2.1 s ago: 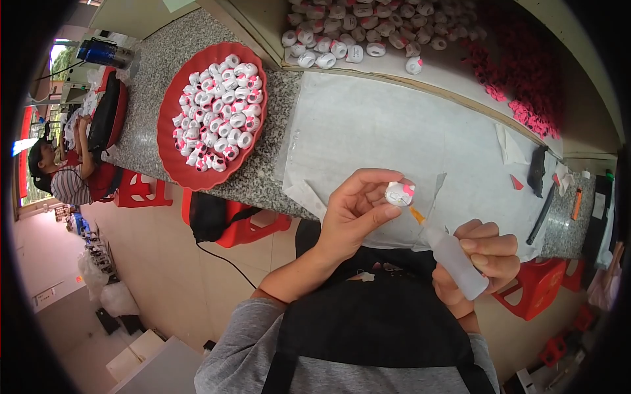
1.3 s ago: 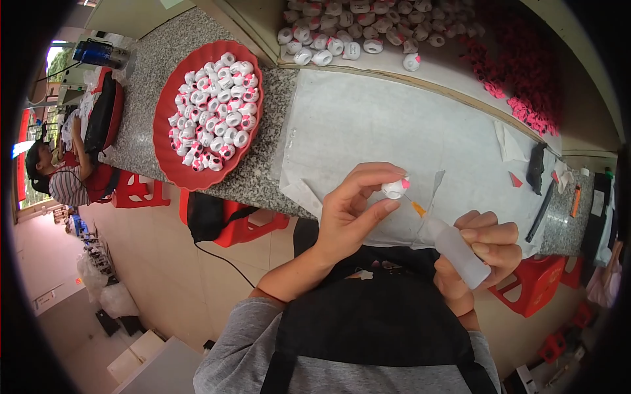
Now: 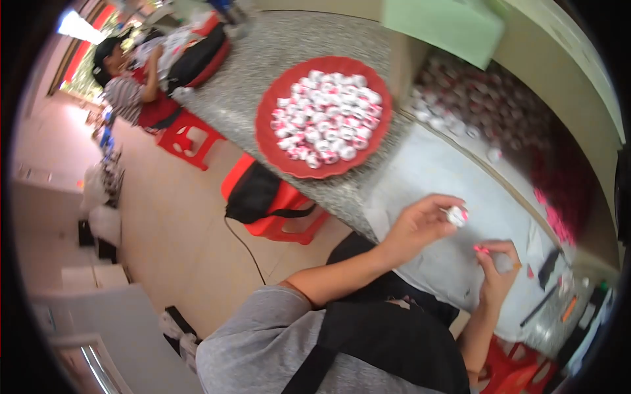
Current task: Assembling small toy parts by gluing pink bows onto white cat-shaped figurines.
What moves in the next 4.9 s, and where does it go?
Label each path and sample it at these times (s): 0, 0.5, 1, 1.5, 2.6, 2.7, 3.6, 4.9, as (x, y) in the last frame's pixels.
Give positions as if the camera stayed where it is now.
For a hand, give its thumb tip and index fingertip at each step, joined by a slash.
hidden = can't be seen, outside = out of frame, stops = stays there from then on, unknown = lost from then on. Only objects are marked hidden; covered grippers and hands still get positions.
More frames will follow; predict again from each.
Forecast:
translucent glue bottle with orange nozzle: (502, 262) (497, 275) (493, 271) (481, 270) (483, 272) (483, 272) (481, 270) (496, 274)
white and pink toy figurine: (456, 216) (464, 241) (466, 248) (462, 254) (460, 261) (460, 262) (459, 257) hidden
small pink bow piece: (481, 249) (467, 259) (465, 254) (462, 261) (461, 266) (461, 266) (462, 261) hidden
left hand: (451, 229)/(459, 204) (457, 253)/(468, 232) (457, 258)/(468, 241) (452, 260)/(463, 242) unknown
right hand: (480, 251)/(486, 248) (471, 264)/(481, 262) (471, 259)/(477, 259) (455, 268)/(470, 242) unknown

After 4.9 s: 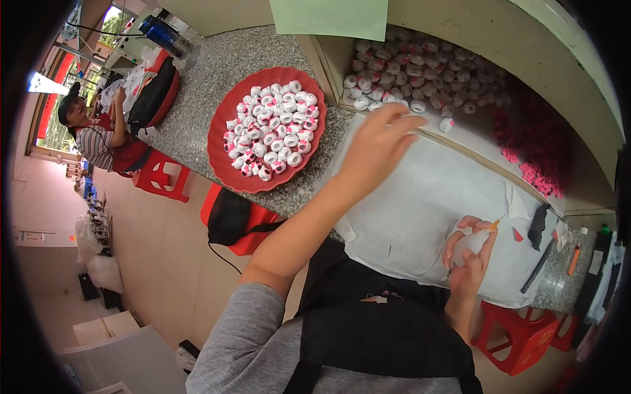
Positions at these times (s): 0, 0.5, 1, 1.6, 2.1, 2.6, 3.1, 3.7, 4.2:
translucent glue bottle with orange nozzle: (471, 244) (471, 241) (492, 233) (452, 263) (451, 265) (452, 266) (449, 267) (447, 267) (494, 202)
white and pink toy figurine: (447, 124) (429, 169) (411, 203) (408, 209) (410, 211) (410, 212) (410, 214) (409, 214) (369, 186)
left hand: (413, 141)/(420, 125) (426, 163)/(432, 159) (410, 213)/(414, 193) (407, 224)/(405, 196) (408, 225)/(406, 197) (407, 227)/(408, 198) (409, 230)/(410, 202) (408, 230)/(411, 204) (371, 199)/(364, 173)
right hand: (467, 247)/(478, 221) (468, 249)/(471, 218) (490, 236)/(503, 224) (430, 274)/(464, 260) (428, 272)/(459, 260) (431, 272)/(462, 263) (427, 271)/(460, 262) (425, 270)/(456, 262) (483, 205)/(501, 194)

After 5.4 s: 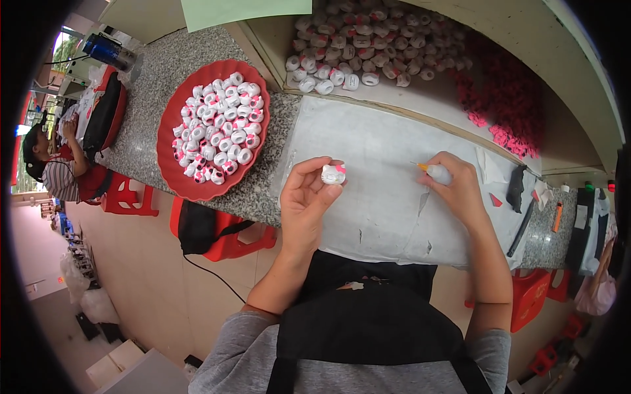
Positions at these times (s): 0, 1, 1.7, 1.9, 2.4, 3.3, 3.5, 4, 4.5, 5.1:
translucent glue bottle with orange nozzle: (439, 174) (421, 208) (415, 211) (402, 218) (414, 217) (414, 218) (412, 218) (412, 215) (414, 212) (418, 212)
white and pink toy figurine: (333, 174) (369, 192) (371, 200) (372, 205) (380, 215) (382, 215) (380, 211) (378, 206) (380, 200) (380, 206)
left hand: (340, 188)/(330, 159) (369, 208)/(363, 182) (369, 215)/(365, 191) (365, 218)/(366, 195) (372, 225)/(375, 207) (371, 226)/(377, 206) (372, 222)/(376, 201) (366, 217)/(373, 197) (372, 213)/(376, 190) (378, 223)/(375, 199)
right hand: (430, 178)/(434, 169) (391, 210)/(397, 206) (383, 210)/(394, 202) (372, 224)/(381, 197) (377, 227)/(382, 203) (379, 228)/(384, 202) (379, 223)/(381, 198) (380, 218)/(380, 192) (385, 213)/(383, 189) (389, 212)/(388, 189)

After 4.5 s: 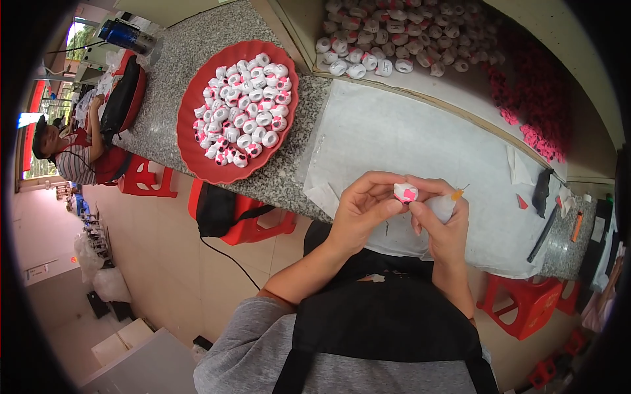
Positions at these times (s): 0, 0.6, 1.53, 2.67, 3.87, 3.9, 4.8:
translucent glue bottle with orange nozzle: (441, 207) (444, 206) (476, 218) (468, 261) (462, 262) (462, 262) (458, 257)
white and pink toy figurine: (438, 69) hidden hidden (411, 194) stops
left hand: (398, 205)/(402, 181) (404, 216)/(402, 190) (434, 70)/(434, 53) (410, 209)/(411, 176) (411, 213)/(413, 181) (411, 213)/(414, 181) (409, 214)/(415, 187)
right hand: (411, 205)/(410, 180) (415, 205)/(415, 181) (467, 226)/(478, 204) (443, 277)/(482, 256) (438, 271)/(477, 258) (438, 271)/(478, 258) (433, 266)/(471, 253)

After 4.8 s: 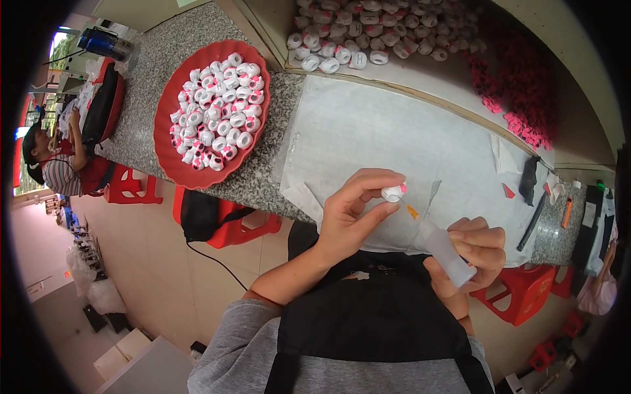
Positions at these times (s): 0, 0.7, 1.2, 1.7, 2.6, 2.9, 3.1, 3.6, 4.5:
translucent glue bottle with orange nozzle: (445, 252) (482, 84) (454, 164) (445, 185) (437, 198) (433, 204) (423, 208) (432, 211) (431, 212)
white and pink toy figurine: (393, 192) (323, 163) (388, 173) (385, 185) (391, 190) (390, 190) (394, 200) (400, 210) (398, 204)
small pink bow piece: hidden hidden (420, 157) (407, 179) (392, 197) (394, 198) (398, 207) (404, 215) (402, 209)
left hand: (392, 209)/(396, 181) (329, 178)/(318, 148) (388, 189)/(387, 154) (386, 203)/(384, 168) (389, 206)/(391, 181) (384, 203)/(388, 178) (385, 214)/(392, 187) (392, 220)/(399, 202) (389, 217)/(398, 193)
right hand: (419, 262)/(458, 248) (476, 91)/(481, 79) (427, 164)/(429, 157) (413, 185)/(417, 177) (403, 200)/(413, 195) (399, 206)/(413, 186) (390, 217)/(397, 182) (398, 225)/(404, 199) (400, 217)/(401, 191)

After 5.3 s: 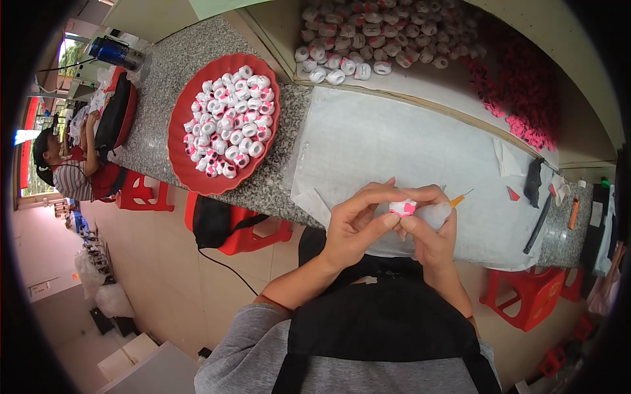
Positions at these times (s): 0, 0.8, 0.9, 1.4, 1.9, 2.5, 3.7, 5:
translucent glue bottle with orange nozzle: (435, 214) (398, 207) (413, 201) (455, 217) (476, 204) (460, 251) (451, 251) (445, 241)
white and pink toy figurine: (402, 207) (304, 179) (227, 149) hidden hidden hidden hidden hidden
white and pink toy figurine: (441, 61) (441, 61) (441, 61) (420, 109) (388, 172) (394, 191) (394, 195) (382, 191)
left hand: (393, 220)/(401, 197) (315, 191)/(309, 175) (250, 153)/(222, 132) (444, 61)/(443, 48) (389, 181)/(389, 150) (392, 208)/(390, 173) (393, 211)/(392, 179) (383, 208)/(383, 180)
right hand: (404, 217)/(404, 195) (377, 213)/(374, 176) (392, 209)/(388, 166) (451, 227)/(459, 200) (468, 221)/(482, 192) (430, 267)/(475, 242) (425, 266)/(467, 248) (422, 249)/(459, 236)

